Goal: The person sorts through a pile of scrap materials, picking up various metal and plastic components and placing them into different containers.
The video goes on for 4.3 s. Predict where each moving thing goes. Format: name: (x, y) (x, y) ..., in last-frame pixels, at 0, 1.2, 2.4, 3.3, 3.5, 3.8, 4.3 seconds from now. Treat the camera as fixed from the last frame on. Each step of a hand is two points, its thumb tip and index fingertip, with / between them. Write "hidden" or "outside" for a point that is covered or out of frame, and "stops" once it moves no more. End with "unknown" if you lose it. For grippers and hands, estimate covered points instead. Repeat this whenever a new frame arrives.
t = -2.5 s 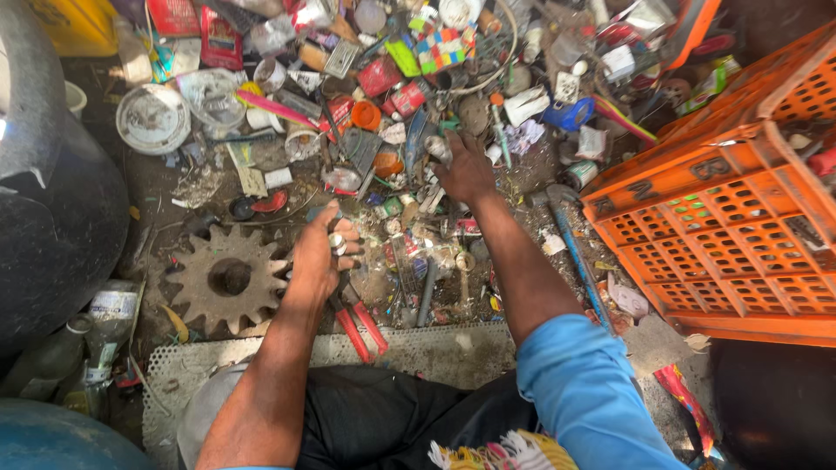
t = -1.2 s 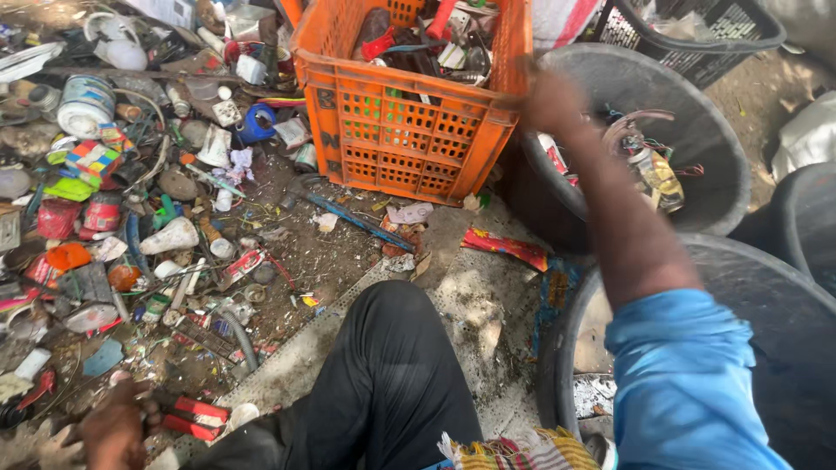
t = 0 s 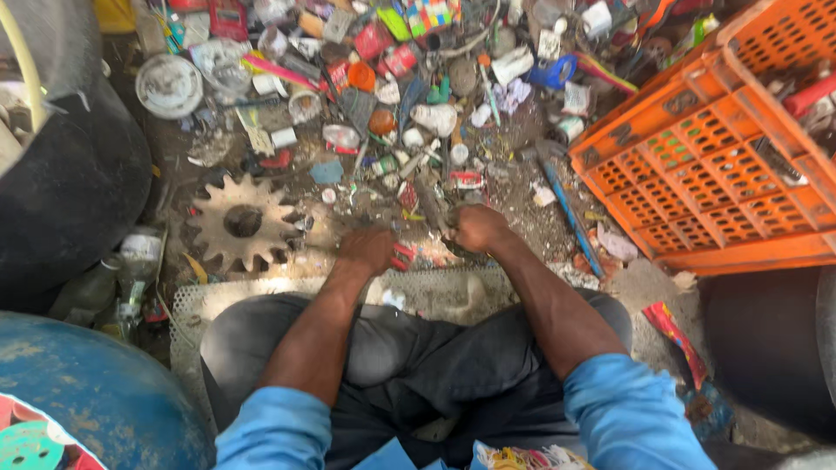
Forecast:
small translucent cup: hidden hidden (400, 195) (384, 187) stops
small white-capped bottle: (458, 154) (458, 154) (474, 153) (488, 155) (491, 172) (498, 190) (434, 222)
left hand: (378, 251)/(380, 246) (407, 219)/(410, 221) (396, 200)/(394, 203) (390, 194)/(389, 197) (383, 184)/(383, 192) (379, 194)/(379, 199) (364, 193)/(370, 196)
right hand: (450, 234)/(450, 224) (444, 211)/(434, 209) (481, 152)/(472, 140) (502, 134)/(487, 133) (489, 160)/(493, 167) (516, 172)/(497, 185) (448, 210)/(439, 204)

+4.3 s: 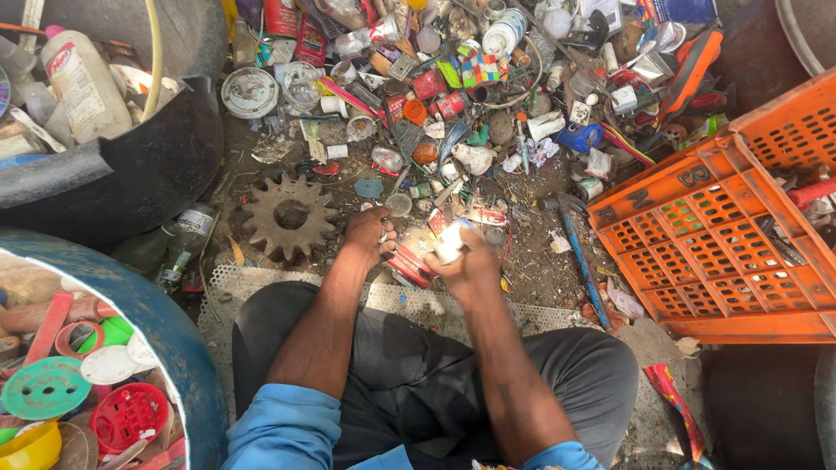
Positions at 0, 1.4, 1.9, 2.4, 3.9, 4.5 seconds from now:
small translucent cup: (398, 205) (485, 210) hidden hidden hidden hidden
left hand: (387, 207)/(392, 211) (381, 212)/(381, 205) (373, 196)/(382, 192) (366, 186)/(382, 193) (412, 199)/(418, 215) (424, 212)/(424, 227)
right hand: (465, 232)/(457, 225) (493, 205)/(499, 188) (311, 125)/(327, 88) (546, 258)/(547, 244) (737, 344)/(739, 323) (456, 235)/(463, 241)

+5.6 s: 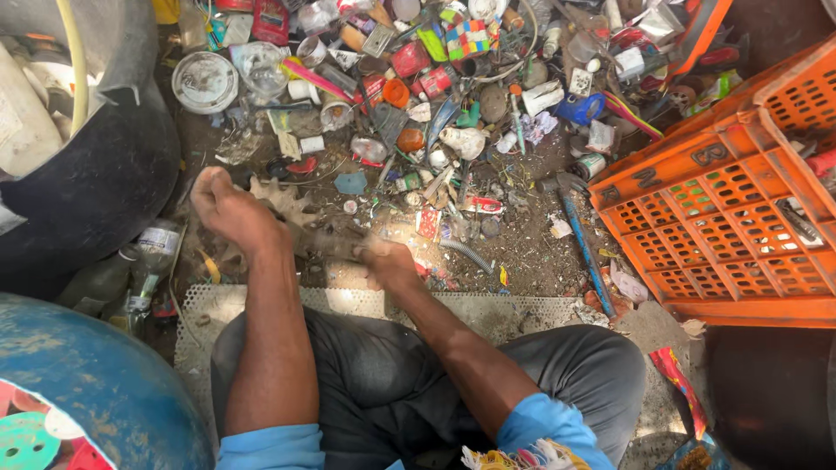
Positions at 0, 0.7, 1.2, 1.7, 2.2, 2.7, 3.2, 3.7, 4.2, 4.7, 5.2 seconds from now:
curved red plastic piece: (302, 164) (302, 164) (302, 164) (293, 184) (285, 203) (293, 198) (333, 220) (370, 240) (372, 222) (342, 208) (349, 214)
white square switch plate: hidden hidden hidden hidden hidden (317, 152) (371, 199) (390, 215) (365, 206) (335, 185) (342, 190)
left hand: (216, 180)/(215, 173) (240, 176)/(239, 168) (228, 177)/(224, 170) (218, 176)/(221, 171) (252, 162)/(264, 168) (249, 154)/(260, 156) (365, 167)/(364, 171) (377, 175)/(382, 200) (361, 183)/(365, 181) (323, 162)/(323, 160) (333, 167)/(333, 165)
right hand: (362, 244)/(362, 253) (385, 182)/(388, 162) (341, 181)/(324, 164) (299, 172)/(292, 158) (304, 158)/(306, 148) (334, 154)/(327, 155) (395, 187)/(382, 185) (398, 215)/(416, 186) (429, 201)/(431, 196) (387, 189)/(383, 178) (444, 202)/(444, 200)

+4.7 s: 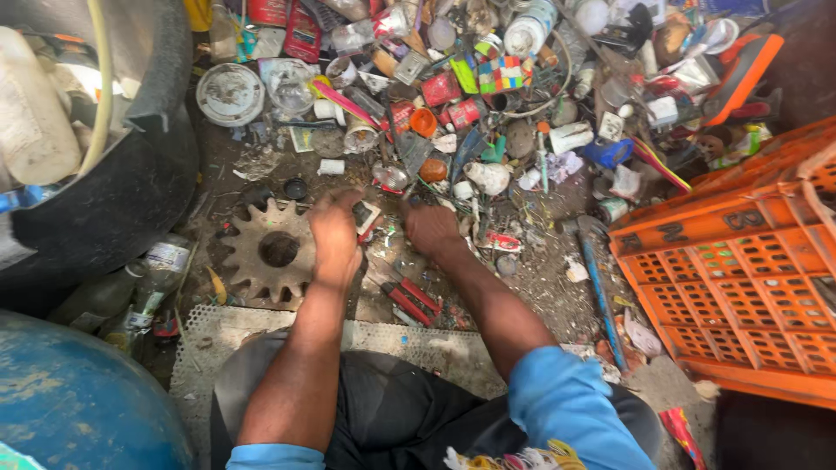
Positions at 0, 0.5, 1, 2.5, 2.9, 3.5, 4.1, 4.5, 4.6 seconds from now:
dirty white bulb housing: (487, 178) (487, 178) (487, 178) (487, 178) (487, 178) (680, 128) hidden hidden hidden
thin gray plastic stick: hidden hidden hidden hidden hidden (377, 205) (378, 217) (431, 237) (411, 230)
left hand: (356, 192)/(355, 188) (365, 196)/(364, 194) (373, 196)/(375, 191) (401, 198)/(410, 196) (410, 204)/(414, 206) (396, 207)/(398, 209) (396, 216)/(397, 218) (449, 245)/(446, 255) (432, 236)/(429, 243)
right hand: (413, 218)/(409, 206) (470, 236)/(469, 233) (498, 259)/(499, 254) (573, 219)/(556, 220) (510, 223)/(511, 206) (623, 164)/(647, 149) (516, 210)/(517, 206) (461, 270)/(455, 271) (468, 258)/(460, 262)

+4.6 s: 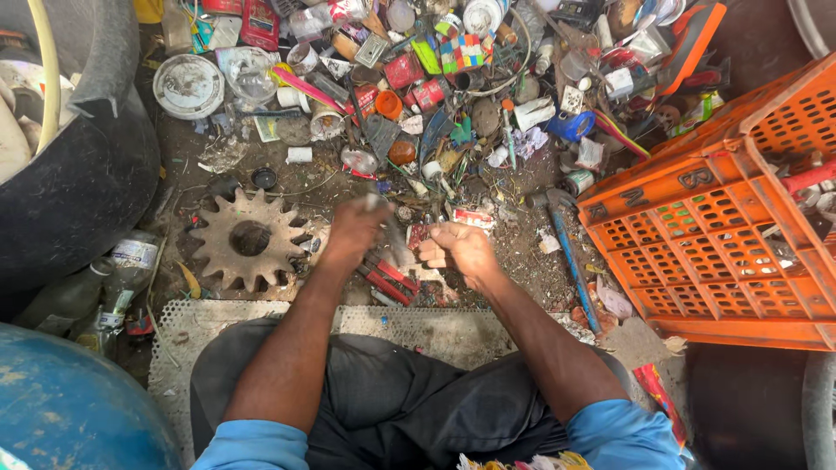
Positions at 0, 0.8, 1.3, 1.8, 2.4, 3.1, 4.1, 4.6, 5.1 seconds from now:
red and white flattened tube: (473, 218) (473, 218) (473, 218) (473, 218) (473, 218) (489, 218) (549, 263) stops
thin gray plastic stick: (372, 204) (359, 197) (364, 199) (369, 201) (363, 202) (362, 199) (379, 217) (384, 214) (403, 212)
round gray cap: (479, 242) (479, 242) (479, 242) (479, 242) (479, 242) (479, 242) (410, 224) (376, 216) (385, 224)
left hand: (394, 208)/(392, 217) (380, 195)/(373, 209) (385, 194)/(378, 211) (391, 201)/(388, 208) (383, 201)/(375, 214) (382, 200)/(378, 207) (372, 179)/(392, 198) (387, 190)/(398, 194) (397, 212)/(413, 191)
right hand: (433, 229)/(425, 234) (493, 221)/(499, 226) (527, 204)/(522, 208) (653, 157)/(643, 161) (506, 192)/(508, 186) (508, 230)/(506, 221) (400, 233)/(410, 199) (518, 188)/(510, 176) (516, 213)/(511, 204)

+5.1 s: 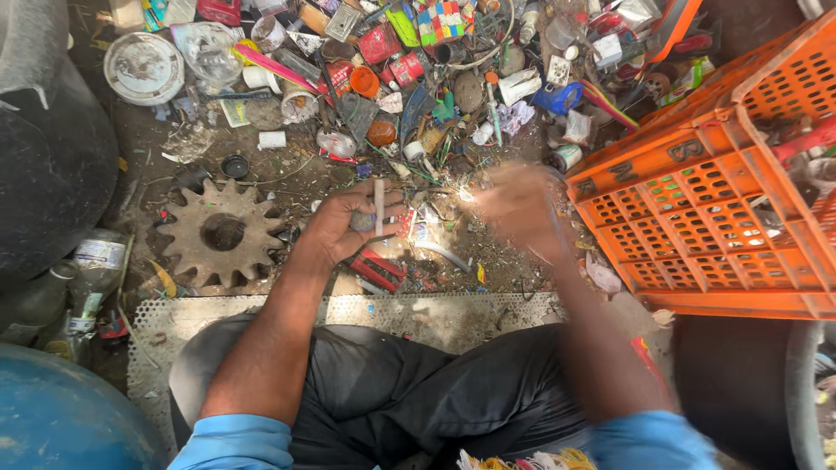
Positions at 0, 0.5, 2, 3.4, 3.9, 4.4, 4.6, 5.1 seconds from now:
gray corrugated hose: (441, 252) hidden (335, 210) (346, 217) (348, 213) (347, 212) (341, 211) (332, 213)
small green-labeled bottle: hidden hidden hidden (457, 231) (524, 248) (618, 271) (688, 330) hidden
left hand: (372, 208)/(389, 184) (336, 197)/(344, 189) (355, 203)/(352, 172) (368, 199)/(369, 198) (369, 202)/(370, 198) (367, 194)/(368, 191) (362, 193)/(363, 187) (347, 191)/(348, 189)
right hand: (495, 204)/(490, 195) (417, 163)/(402, 156) (412, 234)/(413, 230) (462, 222)/(460, 227) (471, 237)/(471, 244) (633, 260)/(631, 259) (719, 337)/(717, 324) (454, 229)/(455, 220)

